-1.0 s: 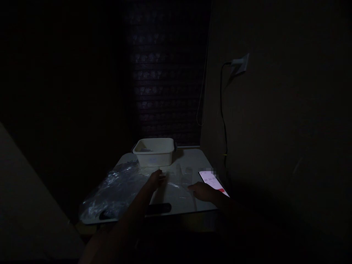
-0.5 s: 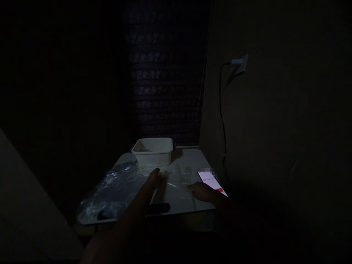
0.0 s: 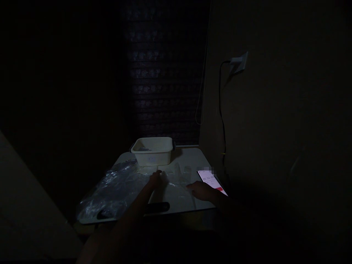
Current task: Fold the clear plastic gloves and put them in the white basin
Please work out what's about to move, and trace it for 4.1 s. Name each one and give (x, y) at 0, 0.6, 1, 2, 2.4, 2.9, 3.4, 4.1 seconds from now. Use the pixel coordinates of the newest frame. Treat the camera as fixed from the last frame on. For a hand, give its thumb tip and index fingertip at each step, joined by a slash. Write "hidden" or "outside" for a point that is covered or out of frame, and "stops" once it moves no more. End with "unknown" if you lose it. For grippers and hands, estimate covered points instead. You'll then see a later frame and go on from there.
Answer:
right hand: (194, 193)/(186, 191) (194, 192)/(187, 191) (193, 192)/(187, 191) (192, 189)/(184, 187) (189, 190)/(181, 187) (184, 188)/(178, 181) (174, 188)/(176, 179) (171, 188)/(171, 179)

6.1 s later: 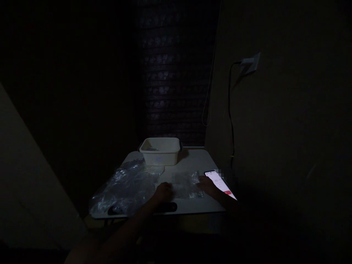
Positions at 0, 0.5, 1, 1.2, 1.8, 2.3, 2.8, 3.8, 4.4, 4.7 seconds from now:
clear plastic glove: (184, 186) (185, 187) (186, 187) (188, 188) (186, 188) (187, 186) (186, 187) (186, 186) (180, 175) (181, 181)
right hand: (197, 184)/(195, 183) (202, 188)/(197, 182) (202, 187)/(198, 179) (196, 190)/(193, 180) (194, 194)/(193, 185) (192, 192)/(193, 181) (189, 191)/(186, 180) (199, 176)/(197, 167) (197, 166)/(188, 172) (191, 174)/(190, 173)

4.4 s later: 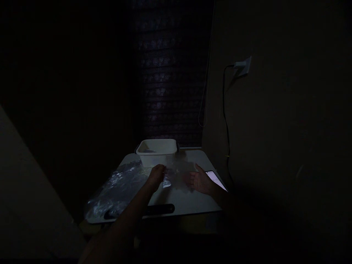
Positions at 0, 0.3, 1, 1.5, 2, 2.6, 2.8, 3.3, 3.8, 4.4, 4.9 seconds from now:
clear plastic glove: (177, 176) (178, 183) (179, 179) (181, 184) (180, 189) (179, 193) (181, 192) (181, 192) (184, 192) (187, 186) (184, 181)
left hand: (166, 166)/(166, 169) (171, 176)/(171, 177) (167, 179)/(171, 175) (168, 180)/(171, 180) unknown
right hand: (193, 167)/(184, 173) (188, 175)/(187, 174) (191, 176)/(187, 173) (193, 178)/(191, 176) (191, 182)/(188, 174) (180, 198)/(178, 186) (186, 195)/(184, 185) (196, 187)/(193, 179) (194, 184)/(197, 196) (189, 184)/(189, 184) (187, 184)/(188, 182)

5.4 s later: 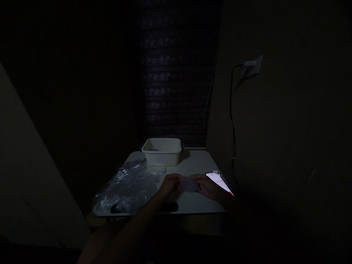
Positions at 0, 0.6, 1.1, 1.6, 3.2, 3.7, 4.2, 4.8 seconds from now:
clear plastic glove: (189, 184) (187, 191) (186, 192) (185, 193) (189, 192) (186, 191) (178, 175) (176, 172)
left hand: (181, 180)/(183, 180) (180, 186)/(181, 186) (196, 214)/(188, 186) unknown
right hand: (195, 184)/(192, 179) (198, 183)/(195, 177) (186, 196)/(182, 186) (186, 197)/(182, 188) (193, 189)/(192, 188) (191, 183)/(190, 183) (179, 170)/(179, 164) (180, 170)/(180, 171)

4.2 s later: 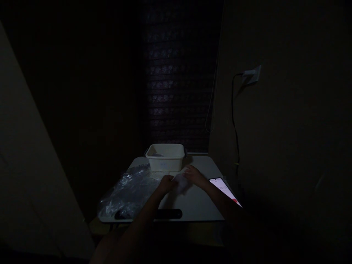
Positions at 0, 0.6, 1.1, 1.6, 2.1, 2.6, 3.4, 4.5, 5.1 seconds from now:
clear plastic glove: (182, 180) (180, 178) (179, 179) (178, 162) (178, 149) (174, 166) hidden (175, 168) (173, 167)
left hand: (177, 183)/(178, 185) (179, 180)/(178, 179) (178, 178)/(177, 180) (165, 166)/(166, 156) (163, 166)/(164, 165) (163, 178)/(163, 178) (163, 164)/(164, 162) (162, 178)/(164, 177) (162, 179)/(164, 177)
right hand: (183, 175)/(183, 170) (184, 175)/(184, 176) (184, 177)/(185, 179) unknown

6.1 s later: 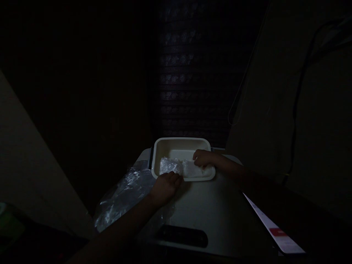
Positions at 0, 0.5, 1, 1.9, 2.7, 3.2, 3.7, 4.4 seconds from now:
white plastic basin: (183, 159) (182, 157) (182, 156) (181, 151) stops
clear plastic glove: hidden hidden hidden hidden (157, 197) (160, 204) (163, 199) (218, 194)
left hand: (179, 184)/(182, 180) (179, 182)/(181, 178) (179, 179)/(181, 175) (178, 154)/(179, 153) (150, 174)/(154, 174) (161, 178)/(166, 174) (161, 179)/(166, 174) (209, 189)/(206, 190)
right hand: (197, 165)/(194, 163) (194, 162)/(190, 159) (184, 161)/(190, 171) (197, 157)/(199, 159) (180, 186)/(179, 188) (174, 215)/(176, 213) unknown

